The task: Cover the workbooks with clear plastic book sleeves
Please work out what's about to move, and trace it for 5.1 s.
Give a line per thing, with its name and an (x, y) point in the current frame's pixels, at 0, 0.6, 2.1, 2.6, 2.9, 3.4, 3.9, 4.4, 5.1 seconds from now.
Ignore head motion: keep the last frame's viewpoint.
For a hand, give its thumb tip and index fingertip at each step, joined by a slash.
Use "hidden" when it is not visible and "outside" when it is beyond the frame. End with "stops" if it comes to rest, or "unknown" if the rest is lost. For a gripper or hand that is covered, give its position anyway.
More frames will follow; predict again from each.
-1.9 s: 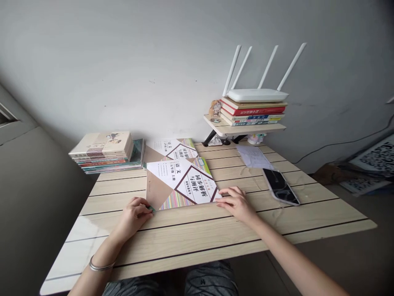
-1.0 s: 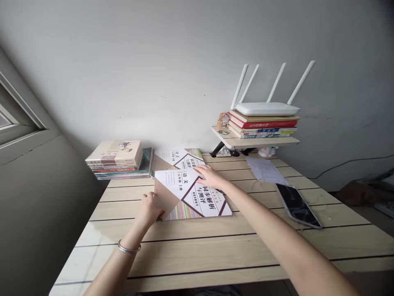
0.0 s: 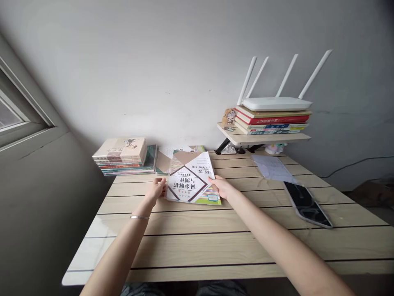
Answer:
white and brown Chinese workbook: (192, 178) (189, 182) (187, 181) (187, 182) (188, 182) (188, 181) (193, 177) (189, 161) (183, 158)
left hand: (166, 177)/(164, 180) (168, 196)/(162, 189) (166, 209)/(168, 210) (161, 210)/(159, 213) (160, 199)/(156, 195) (170, 190)/(169, 191) (193, 190)/(191, 188) (164, 169)/(160, 167) (165, 171)/(165, 173)
right hand: (205, 177)/(207, 177) (202, 182)/(205, 176) (191, 209)/(190, 210) (218, 207)/(215, 207) (213, 195)/(214, 193) (209, 194)/(212, 191) (206, 194)/(205, 190) (215, 164)/(214, 162) (208, 160)/(207, 160)

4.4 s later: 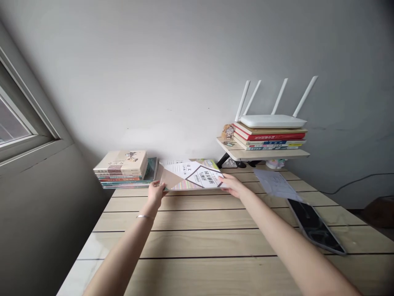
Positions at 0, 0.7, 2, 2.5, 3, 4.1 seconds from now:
white and brown Chinese workbook: (190, 175) (184, 171) (184, 172) (184, 173) (183, 172) (195, 182)
left hand: (164, 182)/(160, 181) (165, 185)/(165, 186) (162, 187)/(166, 181) (162, 188)/(165, 181) (156, 192)/(156, 188) (171, 192)/(175, 188)
right hand: (216, 179)/(215, 177) (209, 174)/(208, 174) (201, 187)/(201, 178) (206, 187)/(200, 180) unknown

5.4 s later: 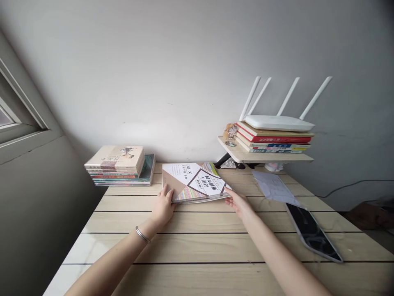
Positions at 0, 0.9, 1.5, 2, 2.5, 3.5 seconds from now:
white and brown Chinese workbook: (194, 182) (198, 201) (194, 200) (194, 202) (186, 191) (197, 189)
right hand: (223, 188)/(223, 191) (207, 184)/(206, 183) (210, 193)/(208, 185) (212, 208)/(210, 205) (201, 198)/(199, 192) (211, 190)/(211, 196)

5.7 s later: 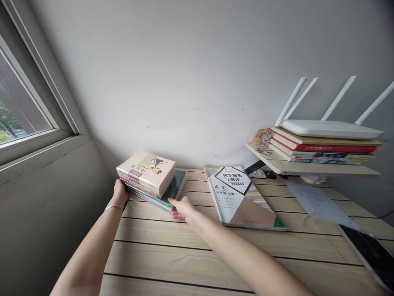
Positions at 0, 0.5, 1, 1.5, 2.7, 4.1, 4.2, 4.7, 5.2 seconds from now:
stack of small beige books: (147, 173) (151, 180) (155, 181) (185, 180) (190, 175) (137, 183) (142, 192) (151, 182) (152, 182)
stack of teal books: (166, 192) (170, 204) (169, 209) (191, 210) (193, 190) stops
right hand: (168, 199)/(171, 206) (188, 188)/(187, 188) (182, 200)/(186, 202) (205, 215)/(208, 207) (197, 168)/(200, 178) unknown

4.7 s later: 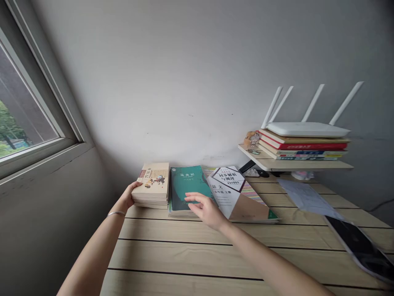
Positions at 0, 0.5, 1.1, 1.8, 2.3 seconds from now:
left hand: (142, 184)/(145, 186) (148, 182)/(143, 174) (149, 199)/(157, 184) (143, 202)/(140, 193) (141, 201)/(140, 195)
right hand: (189, 205)/(185, 202) (221, 224)/(212, 212) (208, 215)/(204, 201) (163, 206)/(163, 183) (165, 201)/(161, 182)

